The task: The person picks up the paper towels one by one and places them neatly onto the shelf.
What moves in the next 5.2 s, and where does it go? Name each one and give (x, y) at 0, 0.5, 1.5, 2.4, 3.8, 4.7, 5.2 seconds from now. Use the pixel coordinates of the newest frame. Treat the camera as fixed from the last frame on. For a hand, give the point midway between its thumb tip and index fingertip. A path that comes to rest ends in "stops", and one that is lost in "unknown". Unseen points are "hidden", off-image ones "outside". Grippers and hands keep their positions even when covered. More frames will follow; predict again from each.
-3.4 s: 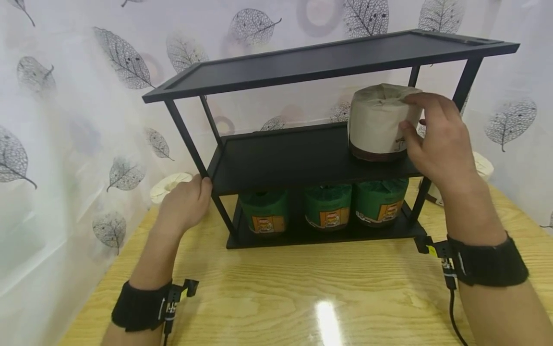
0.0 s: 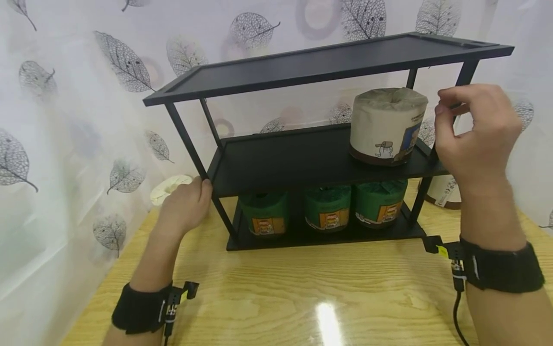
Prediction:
right hand: (447, 95) (411, 108) (405, 111) (452, 91) (466, 129) unknown

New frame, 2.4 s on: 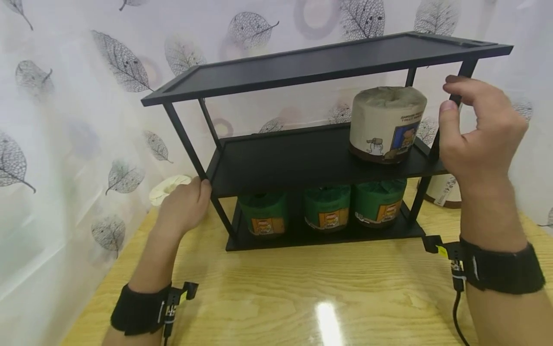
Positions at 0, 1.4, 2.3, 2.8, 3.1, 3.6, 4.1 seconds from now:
white wrapped paper roll with brown base: (450, 186) (450, 186) (451, 183) (452, 181) (452, 181) (452, 180) (456, 169)
right hand: (450, 91) (464, 129) unknown

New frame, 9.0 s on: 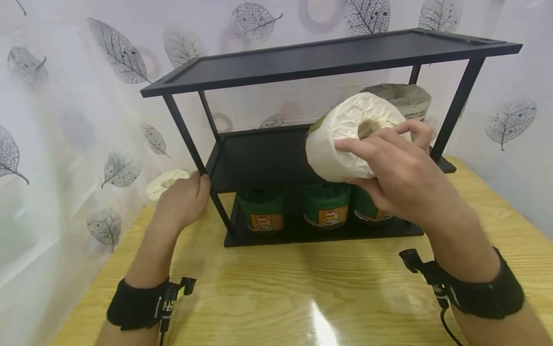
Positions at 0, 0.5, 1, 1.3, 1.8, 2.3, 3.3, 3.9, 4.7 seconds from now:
white wrapped paper roll with brown base: (354, 137) (349, 137) (334, 134) (326, 137) (325, 135) (326, 131) stops
right hand: (342, 164) (340, 157) (336, 149) (332, 155) (330, 156) (333, 153) (340, 148) (343, 113) (344, 114)

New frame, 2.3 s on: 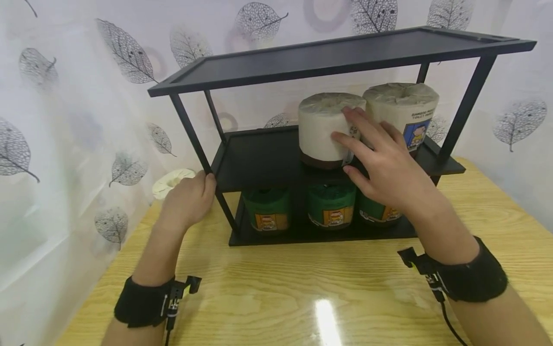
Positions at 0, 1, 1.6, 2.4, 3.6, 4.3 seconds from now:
right hand: (339, 152) (346, 148) (350, 113) (351, 113) (345, 114) (339, 117)

